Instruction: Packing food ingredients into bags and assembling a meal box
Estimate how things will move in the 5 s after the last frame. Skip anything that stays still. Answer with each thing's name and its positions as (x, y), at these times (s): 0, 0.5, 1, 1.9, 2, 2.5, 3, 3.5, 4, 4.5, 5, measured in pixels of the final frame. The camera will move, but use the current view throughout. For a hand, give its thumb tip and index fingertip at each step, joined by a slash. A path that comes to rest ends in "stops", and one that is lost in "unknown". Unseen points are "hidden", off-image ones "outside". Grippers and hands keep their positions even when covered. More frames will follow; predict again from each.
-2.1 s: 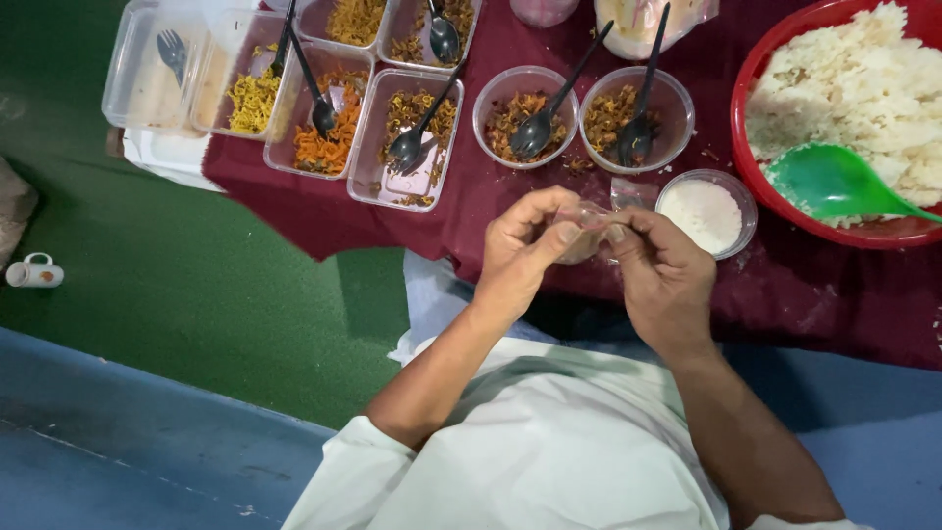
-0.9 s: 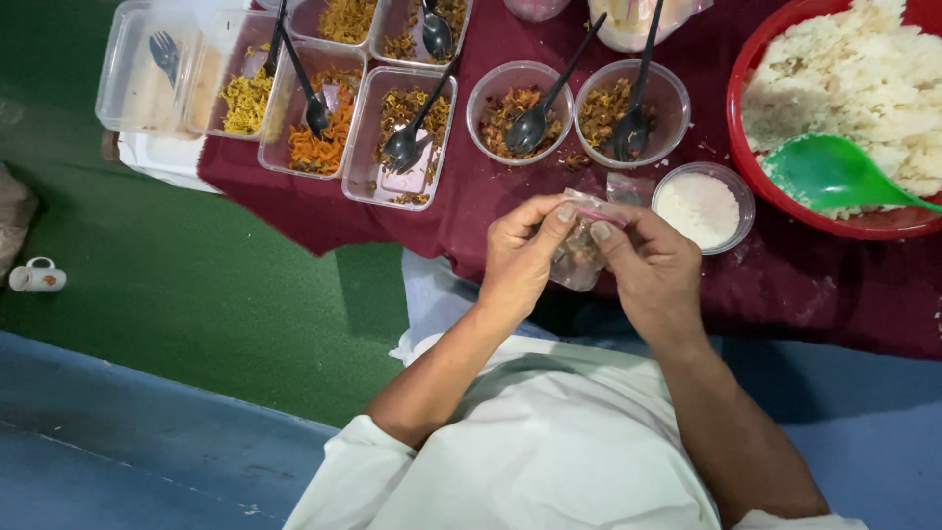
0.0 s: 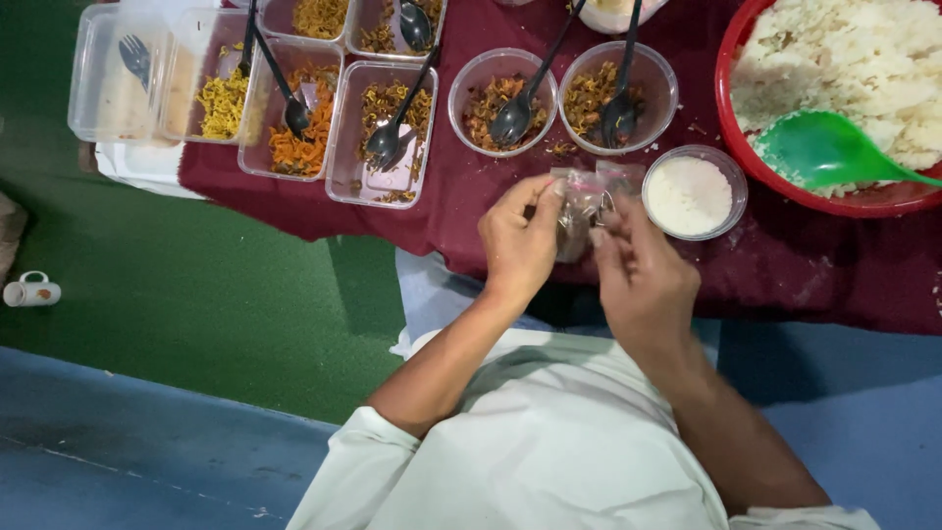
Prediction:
small clear zip bag of fried topping: (577, 215) (569, 209) (576, 210) (576, 210) (576, 210) (576, 210) (576, 210) (576, 210) (576, 210) (582, 194) (597, 190)
small clear zip bag of fried topping: (620, 180) (620, 180) (620, 180) (620, 180) (620, 180) (620, 180) (620, 180) (620, 180) (620, 180) (642, 181) (626, 189)
left hand: (559, 186)/(562, 178) (567, 202)/(545, 161) (573, 200)/(557, 174) (567, 203)/(556, 184) (564, 204)/(554, 184) (550, 194)/(553, 190) (545, 183)/(549, 182) (554, 174)/(556, 174) (579, 161)/(554, 149) (581, 171)/(555, 176) (584, 163)/(576, 172)
right hand: (599, 227)/(607, 201) (571, 306)/(575, 288) (673, 228)/(687, 224) (690, 277)/(700, 269) (643, 299)/(656, 288) (582, 334)/(598, 339) (591, 308)/(583, 292) (578, 298)/(562, 288) (644, 270)/(628, 257) (606, 225)/(647, 179) (613, 234)/(657, 198)

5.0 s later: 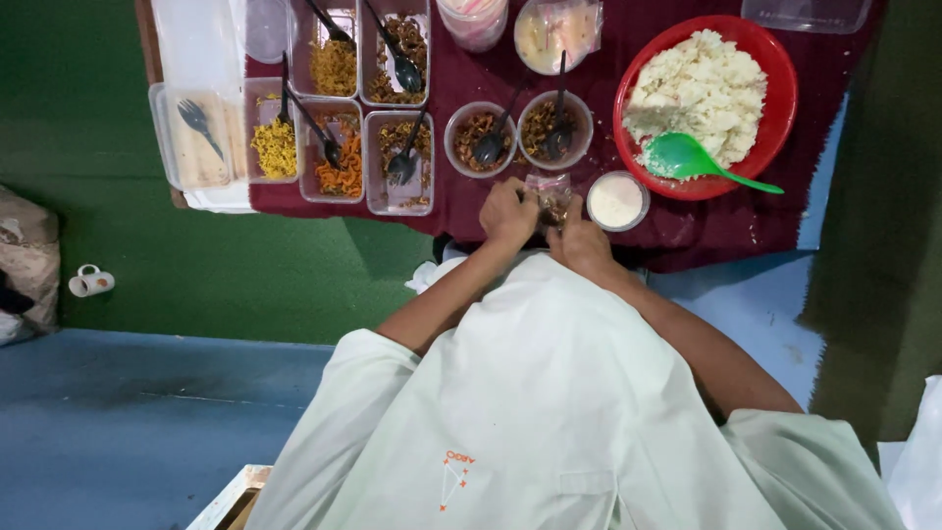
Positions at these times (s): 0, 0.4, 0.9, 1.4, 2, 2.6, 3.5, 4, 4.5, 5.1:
small clear zip bag of fried topping: (539, 202) (544, 212) (547, 216) (533, 204) (541, 201) (558, 197) (581, 205) (580, 222) (573, 228) (606, 213)
small clear zip bag of fried topping: (555, 200) (551, 209) (554, 211) (543, 195) (563, 192) (566, 194) (586, 203) (582, 220) (573, 226) (601, 208)
round clear plastic cup: (617, 200) (617, 200) (617, 200) (617, 200) (617, 200) (617, 200) (609, 195) (598, 202) (605, 213) (707, 253)
round portion of white rice: (615, 200) (615, 200) (615, 200) (615, 200) (615, 200) (615, 200) (608, 197) (597, 202) (604, 213) (703, 251)
left hand: (529, 191)/(526, 192) (548, 196)/(541, 195) (548, 192)/(548, 186) (533, 179)/(537, 172) (556, 177)/(554, 169) (580, 190)/(571, 165) (595, 186)/(590, 175) (597, 186)/(590, 179) (590, 198)/(589, 179) (625, 178)/(628, 179)
right hand: (548, 231)/(573, 203) (546, 239)/(560, 211) (546, 236)/(552, 208) (543, 213)/(545, 202) (562, 197)/(556, 196) (562, 203)/(553, 204) (642, 195)/(642, 191) (634, 181)/(620, 186) (637, 187)/(615, 182) (782, 238)/(725, 206)

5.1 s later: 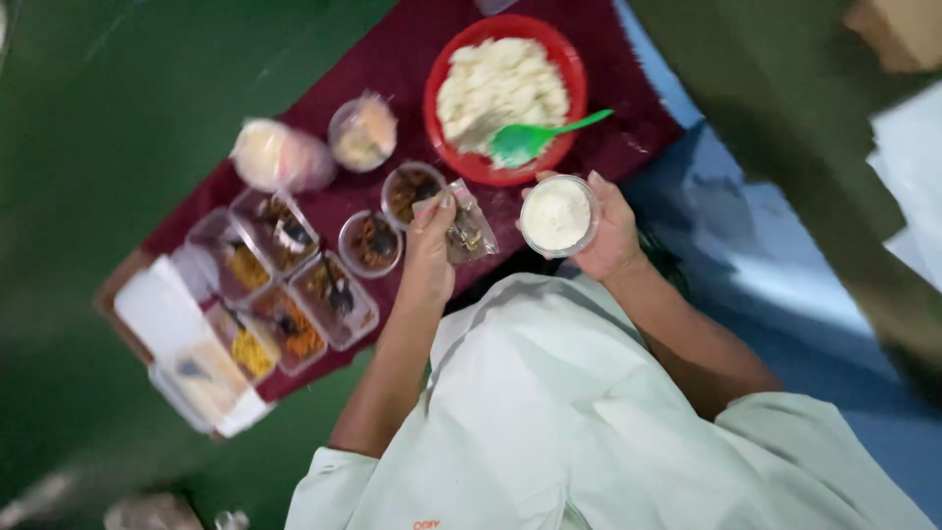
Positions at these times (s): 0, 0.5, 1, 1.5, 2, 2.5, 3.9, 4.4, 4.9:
small clear zip bag of fried topping: (459, 230) (702, 190) (896, 174) (939, 150) outside outside outside stops
small clear zip bag of fried topping: (469, 222) (708, 189) (889, 179) hidden hidden hidden hidden hidden hidden
round clear plastic cup: (559, 215) (940, 189) outside outside outside outside outside outside outside
round portion of white rice: (558, 215) (931, 187) outside outside outside outside outside outside outside
left hand: (454, 194)/(461, 193) (720, 155)/(709, 163) (930, 148)/(914, 148) (927, 131)/(910, 134) outside outside outside outside (936, 207)/outside
right hand: (595, 173)/(539, 173) outside/(932, 121) outside outside outside outside outside outside outside

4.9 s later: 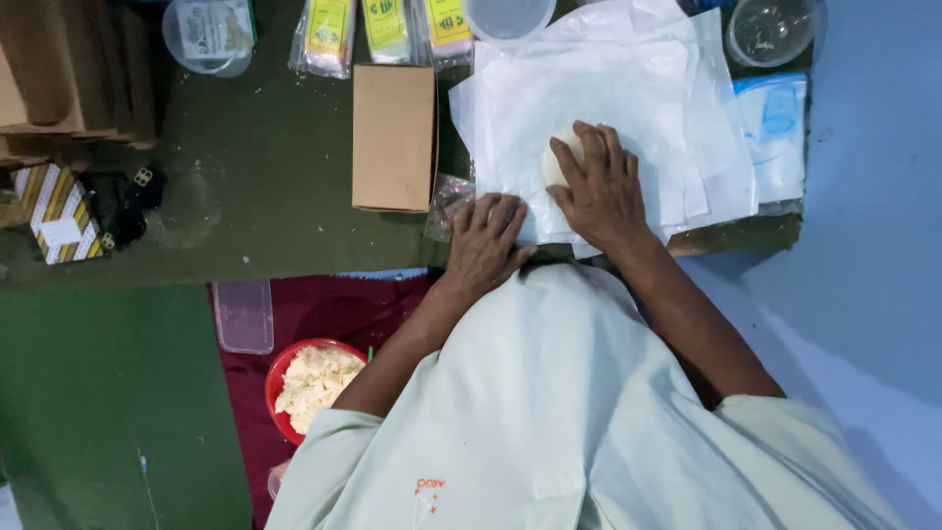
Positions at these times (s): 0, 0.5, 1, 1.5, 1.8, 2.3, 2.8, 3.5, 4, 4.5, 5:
left hand: (538, 249)/(527, 206) (518, 197)/(512, 168) (532, 199)/(532, 171) (540, 210)/(535, 175) (558, 205)/(539, 137) (576, 192)/(557, 131) (571, 199)/(558, 132) (583, 193)/(557, 132) stops
right hand: (548, 183)/(552, 139) (613, 168)/(628, 124) (617, 168)/(636, 126) (554, 183)/(582, 130) (572, 184)/(585, 126) (556, 189)/(581, 131) (553, 158)/(585, 91) (587, 170)/(613, 115) (567, 193)/(590, 142) (557, 219)/(563, 168) (571, 173)/(587, 121)

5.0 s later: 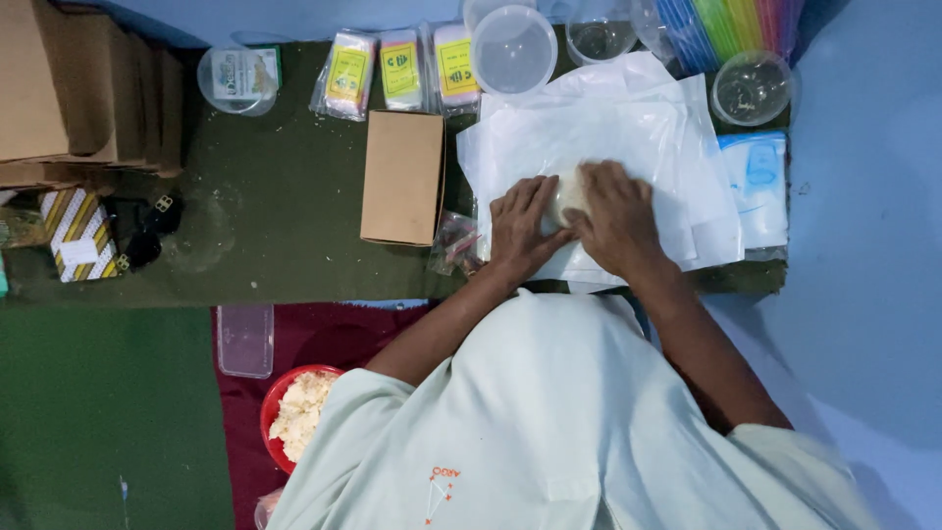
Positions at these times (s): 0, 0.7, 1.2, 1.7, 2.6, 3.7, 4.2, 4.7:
round clear plastic cup: (574, 197) (566, 204) (570, 202) (568, 197) (568, 201) (612, 209) (727, 189) (724, 189)
left hand: (578, 234)/(556, 177) (567, 237)/(556, 178) (563, 233)/(554, 179) (552, 232)/(549, 174) (538, 214)/(545, 178) stops
right hand: (567, 212)/(581, 166) (541, 231)/(559, 180) (553, 224)/(582, 170) (556, 218)/(580, 156) (551, 224)/(582, 158) (687, 189)/(599, 172) (787, 175)/(718, 167) (781, 167)/(742, 199)

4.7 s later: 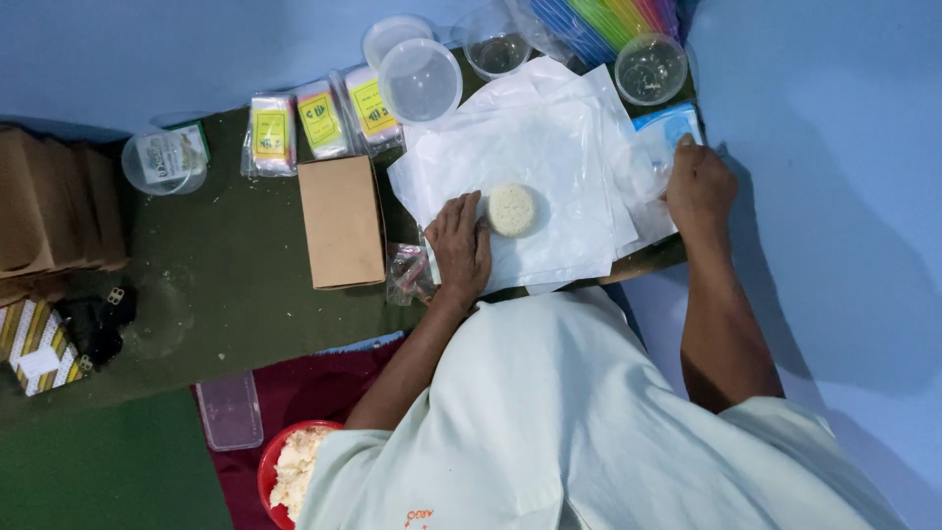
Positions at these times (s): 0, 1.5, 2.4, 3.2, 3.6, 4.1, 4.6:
left hand: (481, 224)/(479, 193) (428, 271)/(428, 268) (500, 273)/(489, 241) (475, 263)/(477, 253) (472, 262)/(474, 254) (468, 239)/(469, 235) (455, 224)/(456, 223)
right hand: (694, 134)/(669, 169) (542, 259)/(542, 232) (544, 244)/(540, 239) (561, 247)/(556, 240) (552, 245)/(547, 239) (553, 225)/(552, 220) (556, 218)/(562, 211)

